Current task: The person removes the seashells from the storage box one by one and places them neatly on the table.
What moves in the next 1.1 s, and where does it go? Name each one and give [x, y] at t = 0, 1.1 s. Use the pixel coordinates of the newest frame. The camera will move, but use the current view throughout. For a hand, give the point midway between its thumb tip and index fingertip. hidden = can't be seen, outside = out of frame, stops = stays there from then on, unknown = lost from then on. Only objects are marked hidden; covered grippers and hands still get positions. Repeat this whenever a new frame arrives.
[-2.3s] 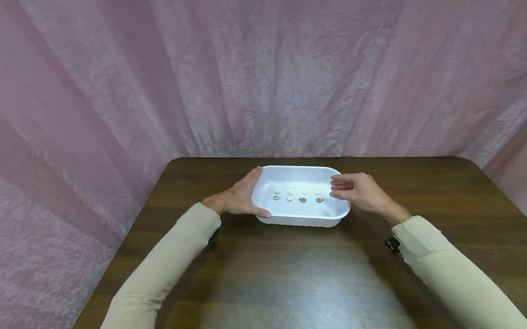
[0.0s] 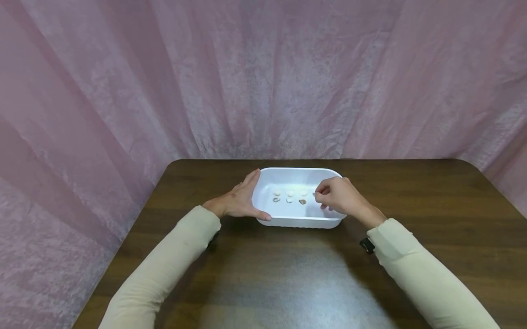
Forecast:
small brown and cream seashell: [316, 196] [331, 195]
right hand: [313, 197] [326, 195]

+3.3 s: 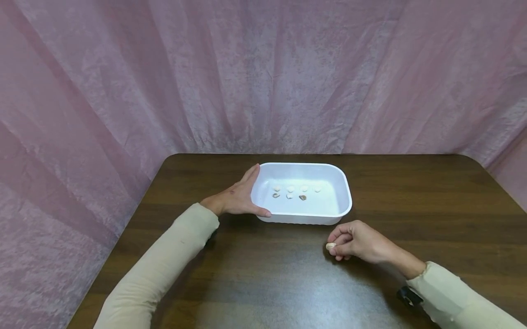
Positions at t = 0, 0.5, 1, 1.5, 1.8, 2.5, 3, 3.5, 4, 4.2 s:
right hand: [325, 248] [327, 248] [327, 249] [324, 248] [325, 251] [326, 250] [327, 250] [336, 214] [325, 186] [320, 181]

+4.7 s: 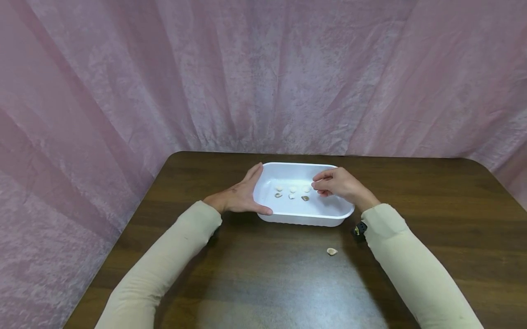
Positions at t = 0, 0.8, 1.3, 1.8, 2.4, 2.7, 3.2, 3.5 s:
white seashell: hidden hidden hidden [312, 191] [311, 189] [313, 187] [321, 185] [325, 187]
right hand: [310, 184] [313, 190] [315, 195] [312, 193] [311, 189] [311, 187] [316, 184] [321, 185]

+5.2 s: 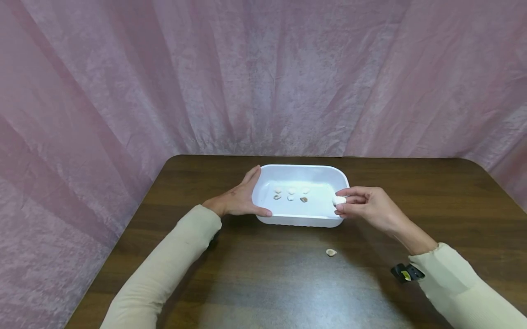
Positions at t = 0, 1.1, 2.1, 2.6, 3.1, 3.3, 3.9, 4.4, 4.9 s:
white seashell: [339, 200] [343, 230] [343, 249] [340, 257] [337, 260] [337, 261] [337, 267] stops
right hand: [334, 202] [340, 232] [339, 251] [335, 260] [333, 263] [332, 263] [332, 269] stops

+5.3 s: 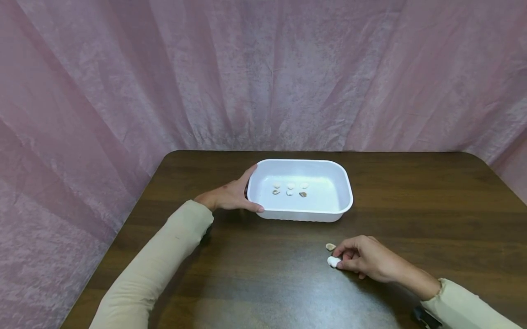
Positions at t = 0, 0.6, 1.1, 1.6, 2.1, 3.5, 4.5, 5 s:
right hand: [331, 264] [330, 263] [330, 261] [330, 262] [329, 253] [324, 248] [326, 226] [322, 211]

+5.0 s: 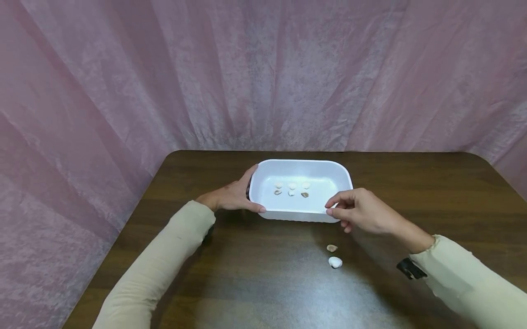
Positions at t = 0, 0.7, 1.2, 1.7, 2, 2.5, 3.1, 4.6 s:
right hand: [324, 212] [319, 191] [311, 186] [306, 189] [305, 191] [302, 195] stops

